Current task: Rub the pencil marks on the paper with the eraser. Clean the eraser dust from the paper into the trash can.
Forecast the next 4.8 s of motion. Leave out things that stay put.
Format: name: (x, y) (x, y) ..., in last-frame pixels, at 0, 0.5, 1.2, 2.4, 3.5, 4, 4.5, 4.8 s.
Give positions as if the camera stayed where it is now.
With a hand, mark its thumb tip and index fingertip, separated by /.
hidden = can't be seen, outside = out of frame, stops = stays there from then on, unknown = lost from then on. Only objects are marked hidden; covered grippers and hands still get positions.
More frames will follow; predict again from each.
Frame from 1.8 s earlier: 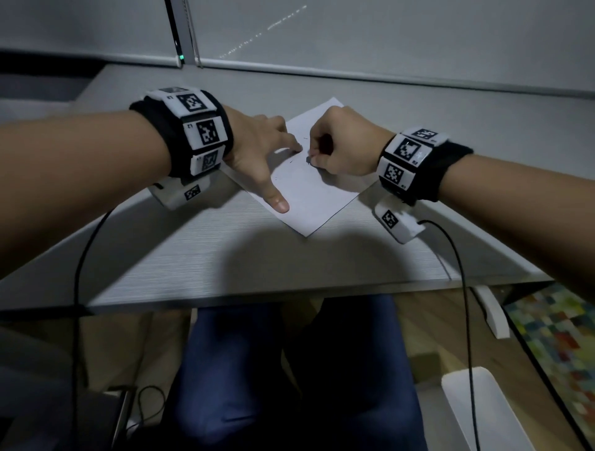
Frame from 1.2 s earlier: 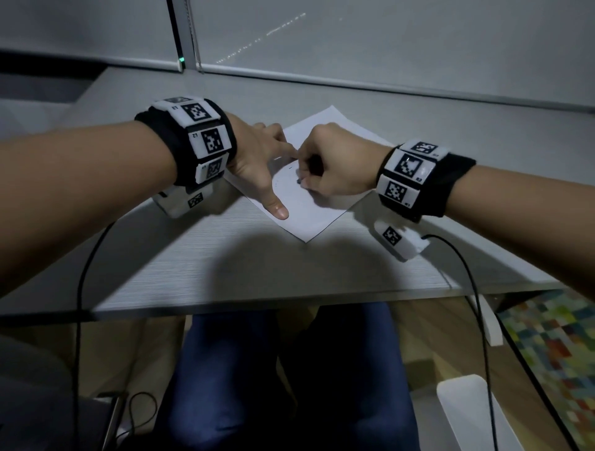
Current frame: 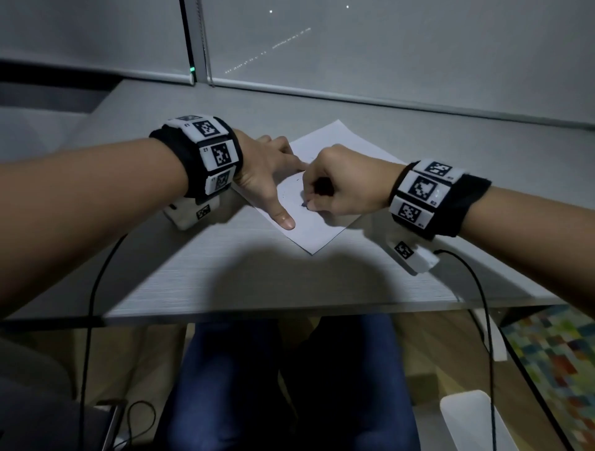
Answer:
white sheet of paper: (315, 187) (314, 203) (317, 198) (295, 189) (355, 165) outside outside (531, 433)
small eraser: (305, 204) (434, 192) hidden hidden hidden hidden (450, 209) hidden
left hand: (297, 231)/(305, 175) (224, 231)/(287, 183) (289, 191)/(305, 194) (213, 192)/(187, 196) unknown
right hand: (311, 203)/(314, 205) (429, 191)/(435, 185) (368, 182)/(406, 196) (365, 195)/(389, 195) (456, 184)/(465, 173) outside outside outside

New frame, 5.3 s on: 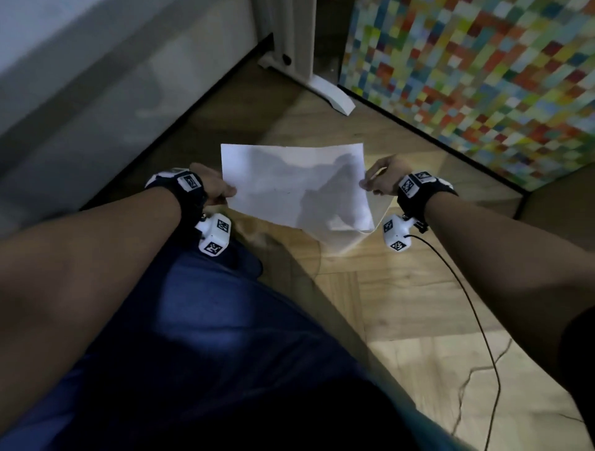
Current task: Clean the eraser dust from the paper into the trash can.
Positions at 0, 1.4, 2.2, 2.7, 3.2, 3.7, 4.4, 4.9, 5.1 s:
white sheet of paper: (296, 187) (301, 174) (296, 173) (293, 176) (304, 177) (296, 175) (296, 180) (291, 176) (287, 174)
left hand: (235, 193)/(227, 198) (252, 187)/(250, 188) (240, 187)/(240, 186) (245, 186)/(243, 183) (255, 192)/(256, 187) (247, 187)/(246, 186) (240, 184)/(237, 184) (229, 184)/(227, 182) (225, 181)/(222, 183)
right hand: (362, 185)/(369, 185) (294, 185)/(290, 201) (329, 185)/(338, 210) (298, 187)/(293, 192) (283, 179)/(275, 172) (273, 186)/(268, 185) (281, 204)/(273, 199) (335, 183)/(348, 189) (330, 190)/(345, 197)

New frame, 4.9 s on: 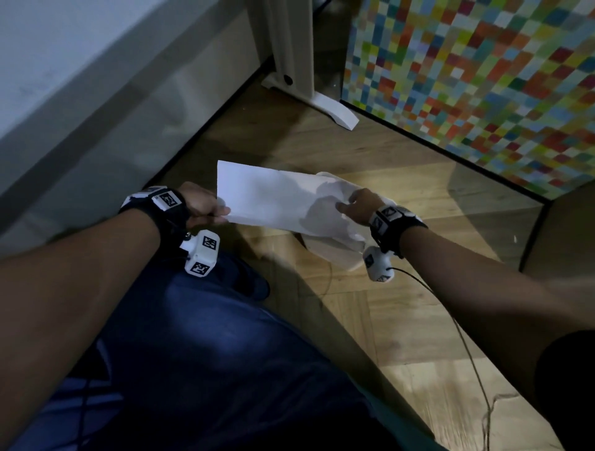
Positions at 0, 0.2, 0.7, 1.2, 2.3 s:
white sheet of paper: (290, 202) (286, 199) (301, 194) (298, 33) outside
left hand: (227, 214)/(225, 212) (223, 212)/(220, 213) (236, 206)/(221, 215) (108, 118)/(89, 115) outside
right hand: (335, 205)/(350, 209) (332, 211)/(349, 216) (367, 186)/(376, 194) (455, 29)/(494, 32) outside

